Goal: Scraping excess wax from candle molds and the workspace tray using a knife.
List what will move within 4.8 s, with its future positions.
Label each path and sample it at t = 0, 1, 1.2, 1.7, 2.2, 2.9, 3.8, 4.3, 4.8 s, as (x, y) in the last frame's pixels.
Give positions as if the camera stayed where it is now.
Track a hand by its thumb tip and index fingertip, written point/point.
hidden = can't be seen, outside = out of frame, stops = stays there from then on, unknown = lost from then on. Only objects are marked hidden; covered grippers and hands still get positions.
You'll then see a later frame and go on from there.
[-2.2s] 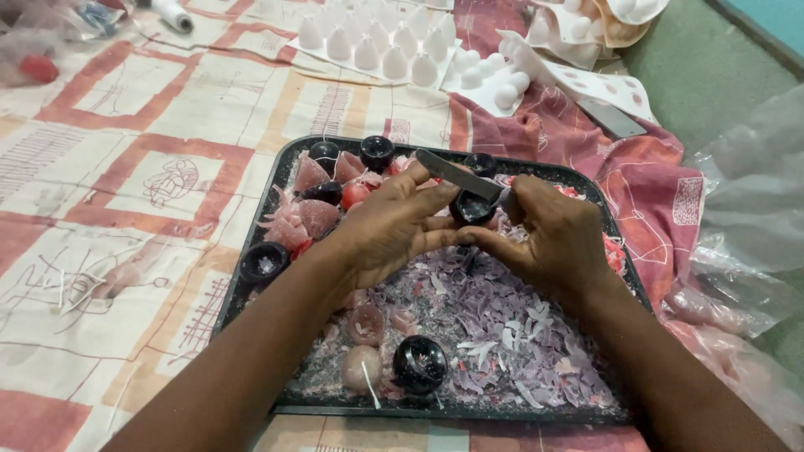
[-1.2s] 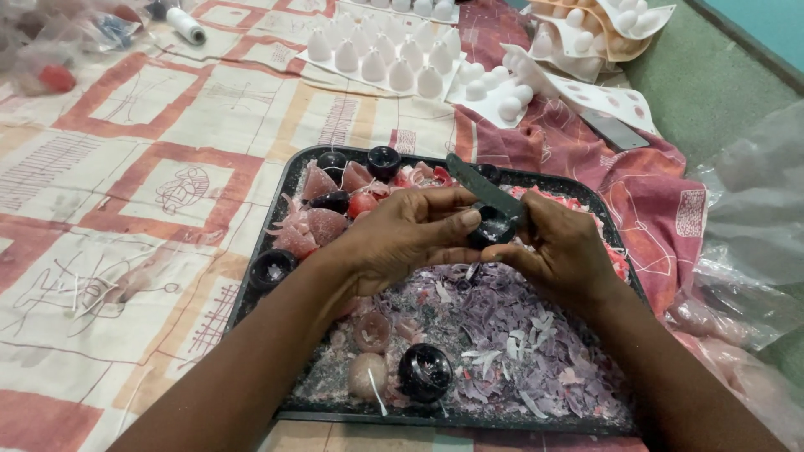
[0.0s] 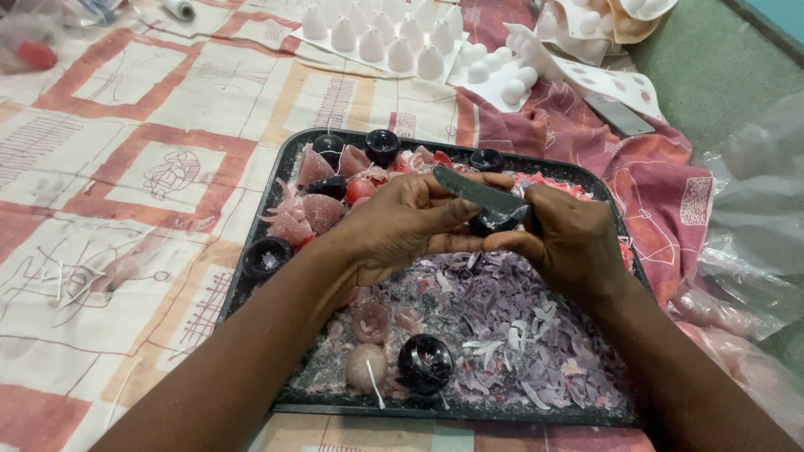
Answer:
knife with dark blade: (494, 198) (502, 171) (489, 168) (503, 154) (498, 159) (502, 144) (502, 184) (502, 186) (494, 186)
round black candle: (498, 218) (466, 202) (458, 200) (466, 195) (471, 194) (473, 177) (464, 201) (488, 212) (491, 213)
left hand: (476, 208)/(494, 203) (462, 194)/(480, 180) (461, 190)/(472, 178) (447, 182)/(476, 167) (465, 176)/(482, 169) (475, 191)/(468, 163) (450, 156)/(459, 213) (478, 185)/(490, 215) (481, 186)/(492, 205)
right hand: (486, 248)/(520, 213) (539, 180)/(533, 182) (530, 182)/(533, 185) (536, 181)/(522, 148) (522, 179)/(517, 151) (529, 174)/(520, 142) (477, 239)/(536, 216) (478, 243)/(533, 218) (478, 248)/(531, 223)

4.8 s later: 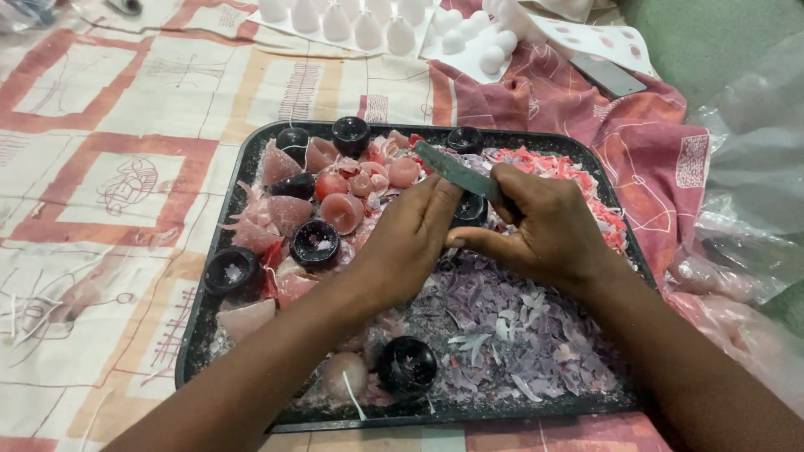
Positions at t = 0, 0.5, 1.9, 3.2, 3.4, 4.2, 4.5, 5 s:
knife with dark blade: (469, 178) (466, 197) (471, 176) (462, 172) (460, 172) (455, 180) (510, 138) (537, 130)
round black candle: (466, 207) (467, 184) (465, 202) (461, 194) (460, 195) (455, 169) (446, 179) (452, 181)
left hand: (453, 180)/(467, 198) (446, 166)/(464, 206) (460, 195)/(466, 195) (456, 182)/(475, 165) (455, 184)/(473, 163) (443, 171)/(451, 150) (444, 162)/(466, 143) (451, 183)/(462, 154)
right hand: (454, 246)/(510, 215) (449, 223)/(491, 209) (452, 242)/(509, 206) (456, 226)/(507, 198) (452, 222)/(507, 196) (450, 204)/(492, 200) (487, 180)/(527, 180) (527, 139)/(513, 106)

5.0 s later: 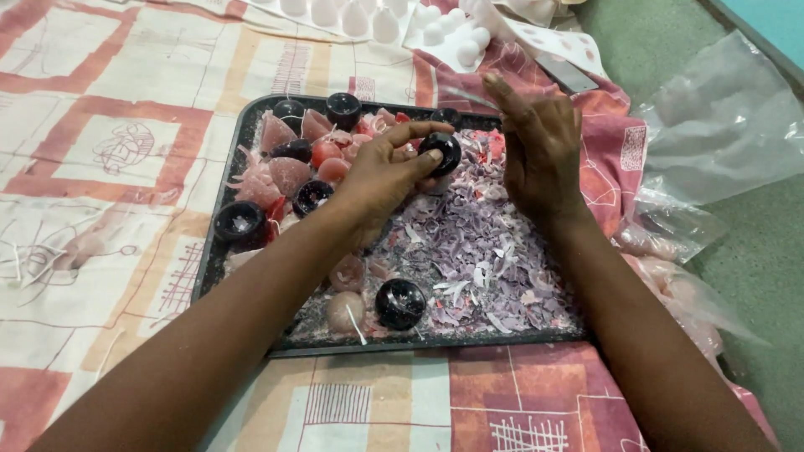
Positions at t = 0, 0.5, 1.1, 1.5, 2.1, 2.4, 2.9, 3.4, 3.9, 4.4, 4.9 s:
knife with dark blade: (518, 103) (501, 87) (484, 114) (480, 141) (477, 158) (477, 159) (486, 153) (497, 150) (492, 149) (484, 154) (496, 147)
round black candle: (438, 153) (439, 146) (437, 151) (448, 157) (471, 176) (467, 184) (478, 182) (485, 184) (483, 179) stops
left hand: (438, 155)/(448, 128) (444, 154)/(439, 135) (439, 157)/(441, 131) (450, 180)/(442, 128) (461, 197)/(461, 166) (466, 195)/(464, 167) (464, 206)/(474, 159) (471, 204)/(482, 155) (468, 198)/(479, 150) stops
right hand: (508, 113)/(496, 80) (522, 118)/(525, 111) (511, 151)/(506, 168) (511, 156)/(523, 170) (466, 203)/(514, 181) (460, 219)/(515, 183) (471, 216)/(516, 193) (473, 227)/(497, 176) (473, 218)/(489, 176) (475, 213)/(501, 193) (473, 217)/(518, 188)

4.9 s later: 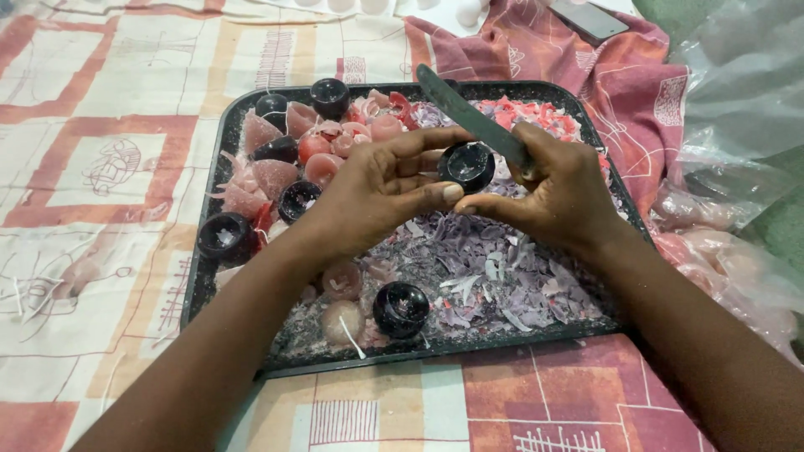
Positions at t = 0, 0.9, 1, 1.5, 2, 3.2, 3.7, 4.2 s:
knife with dark blade: (486, 129) (480, 146) (467, 178) (480, 138) (477, 145) (467, 156) (467, 140) (453, 149)
left hand: (450, 192)/(463, 136) (457, 206)/(475, 156) (458, 196)/(477, 139) (459, 190)/(464, 138) (442, 151)/(466, 160) (451, 176)/(463, 186) (451, 169)/(472, 163) (450, 170)/(464, 181)
right hand: (466, 211)/(515, 173) (466, 221)/(498, 182) (469, 208)/(482, 178) (462, 211)/(509, 172) (467, 208)/(501, 170) (451, 208)/(484, 158) (450, 209)/(504, 179) (448, 206)/(497, 175)

